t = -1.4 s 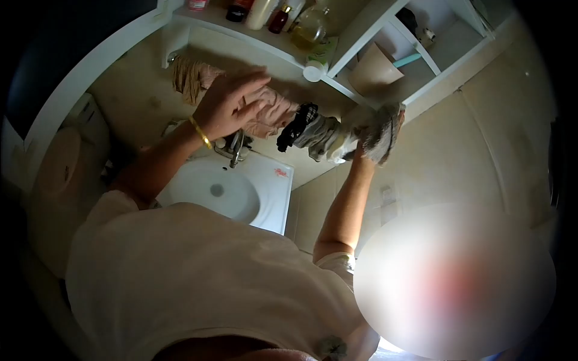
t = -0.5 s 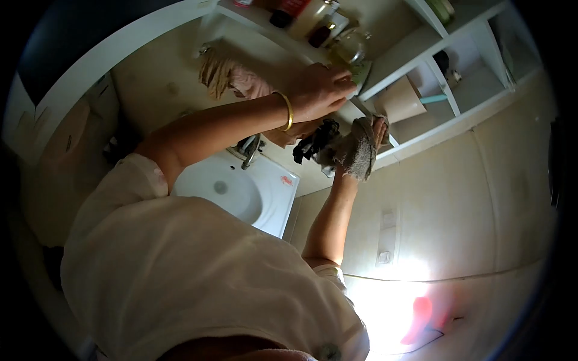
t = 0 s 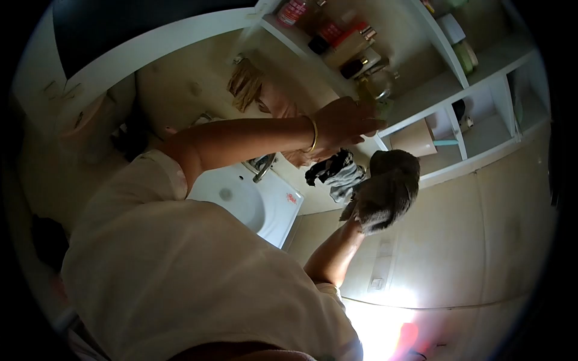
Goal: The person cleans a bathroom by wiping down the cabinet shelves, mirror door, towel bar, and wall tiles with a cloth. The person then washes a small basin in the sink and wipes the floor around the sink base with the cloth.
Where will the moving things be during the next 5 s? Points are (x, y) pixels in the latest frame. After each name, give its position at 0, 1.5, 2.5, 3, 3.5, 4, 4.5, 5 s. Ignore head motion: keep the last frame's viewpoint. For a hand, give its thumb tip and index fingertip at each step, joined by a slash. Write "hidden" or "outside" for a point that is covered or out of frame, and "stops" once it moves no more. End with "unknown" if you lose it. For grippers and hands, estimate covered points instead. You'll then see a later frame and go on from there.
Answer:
grey-brown cleaning cloth: (388, 190) (442, 108) (385, 114) (489, 64) hidden hidden hidden hidden
left hand: (361, 139)/(377, 129) (297, 75)/(299, 58) (391, 66)/(407, 80) (404, 75)/(415, 61) (314, 91)/(319, 69) (314, 92)/(319, 70) (311, 91)/(318, 69) (311, 88)/(319, 67)
right hand: (378, 181)/(392, 172) (453, 86)/(463, 85) (380, 86)/(381, 61) (500, 80)/(508, 54) unknown

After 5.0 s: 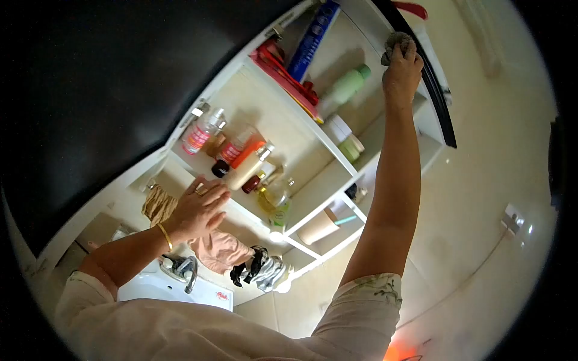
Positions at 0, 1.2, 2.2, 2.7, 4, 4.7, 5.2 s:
grey-brown cleaning cloth: (396, 45) (396, 142) (351, 184) (339, 208) (133, 182) hidden outside
white cabinet door with dark panel: (108, 86) (108, 86) (108, 86) (108, 86) (134, 49) (128, 36) (151, 22)
right hand: (389, 59)/(398, 43) (394, 152)/(403, 135) (351, 193)/(353, 181) (349, 202)/(343, 184) (114, 188)/(142, 165) unknown

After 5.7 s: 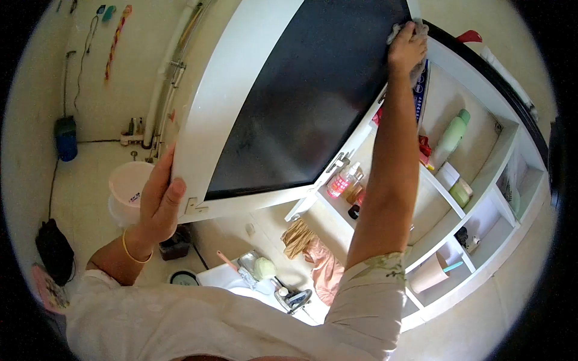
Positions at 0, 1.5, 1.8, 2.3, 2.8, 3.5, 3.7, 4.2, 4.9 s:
grey-brown cleaning cloth: (411, 38) (381, 49) (334, 77) (387, 13) (266, 167) (298, 175) (243, 201) (229, 211) (276, 135)
white cabinet door with dark panel: (294, 104) (288, 104) (290, 104) (296, 105) (302, 103) (269, 136) (267, 142) (248, 162) (256, 151)
right hand: (407, 22)/(420, 30) (356, 43)/(381, 37) (288, 85)/(336, 65) outside (236, 192)/(261, 164) (274, 185)/(295, 169) (229, 214)/(255, 193) (200, 227)/(232, 205) (248, 125)/(272, 98)

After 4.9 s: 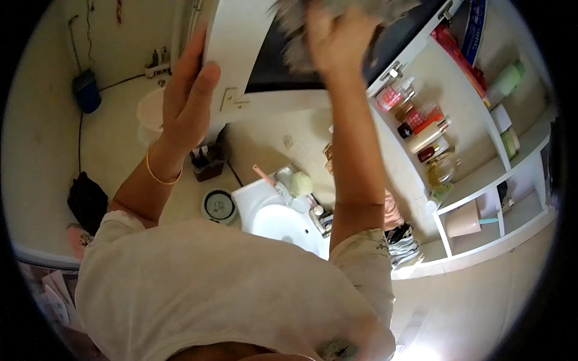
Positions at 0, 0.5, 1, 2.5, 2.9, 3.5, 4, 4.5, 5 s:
grey-brown cleaning cloth: (334, 23) (343, 37) hidden hidden (288, 97) (327, 213) (339, 251) (340, 252) (356, 222)
pink cloth: (391, 212) (391, 212) (391, 212) (391, 212) (391, 212) (391, 212) (385, 210) (379, 201) (371, 179)
white cabinet door with dark panel: (303, 50) outside (354, 0) (350, 17) (304, 48) (256, 40) stops
left hand: (213, 74)/(211, 26) (213, 74)/(210, 28) (207, 75)/(212, 29) (204, 74)/(208, 29) (193, 75)/(199, 37) (323, 178)/(325, 156) (378, 217)/(400, 196) (375, 218)/(388, 217) (364, 170)/(368, 165)
right hand: (300, 8)/outside (312, 37)/(365, 29) unknown

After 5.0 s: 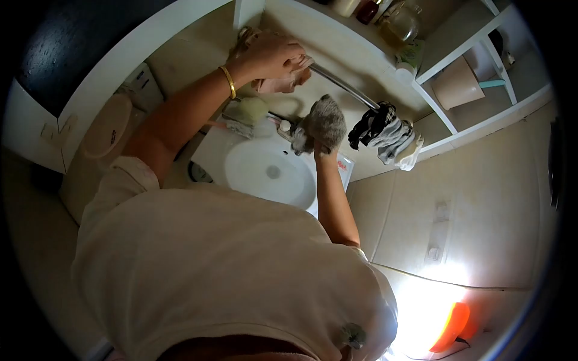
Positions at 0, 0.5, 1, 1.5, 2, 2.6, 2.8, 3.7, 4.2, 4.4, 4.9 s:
grey-brown cleaning cloth: (321, 125) (349, 61) (286, 32) (355, 74) (351, 126) (382, 107) (373, 110) (335, 109) (309, 109) (331, 124) (323, 133)
pink cloth: (282, 74) (289, 63) (288, 60) (294, 70) (295, 73) (295, 72) (292, 73) (288, 69) (291, 82) (275, 61) (275, 61)
left hand: (295, 64)/(298, 56) (296, 66)/(299, 55) (300, 67)/(303, 55) (297, 71)/(302, 54) (293, 61)/(304, 54) (294, 59)/(307, 53) (295, 60)/(306, 53) (293, 62)/(306, 54) (309, 67)/(315, 54) (293, 101)/(305, 90) (271, 190)/(277, 183)
right hand: (312, 122)/(318, 108) (343, 35)/(369, 39) (264, 43)/(275, 26) (330, 73)/(343, 62) (354, 105)/(357, 104) (384, 95)/(382, 94) (375, 101)/(372, 99) (291, 69)/(286, 60) (328, 99)/(326, 91) (350, 124)/(347, 117) (339, 133)/(336, 128)

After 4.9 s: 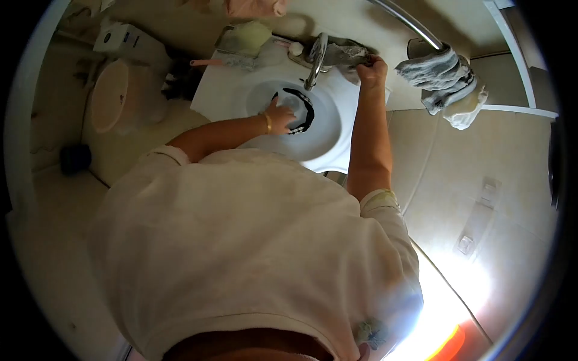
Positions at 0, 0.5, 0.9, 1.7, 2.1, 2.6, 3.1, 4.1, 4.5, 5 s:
grey-brown cleaning cloth: (348, 54) (361, 68) (351, 52) (360, 60) (357, 59) (350, 52) (385, 91) (355, 56) (386, 88) (347, 81)
black patterned cloth: (300, 110) (286, 129) (286, 98) outside outside outside stops
left hand: (286, 129)/(294, 119) (269, 143)/(272, 139) (262, 88)/(274, 78) outside outside (381, 39)/(393, 0) (419, 35)/(402, 20) (422, 38)/(411, 22) stops
right hand: (369, 55)/(366, 49) (389, 65)/(387, 60) (374, 51)/(370, 45) (380, 52)/(377, 51) (382, 51)/(377, 49) (367, 47)/(364, 39) (423, 78)/(416, 66) (385, 54)/(373, 39) (405, 86)/(396, 75) (327, 82)/(333, 69)

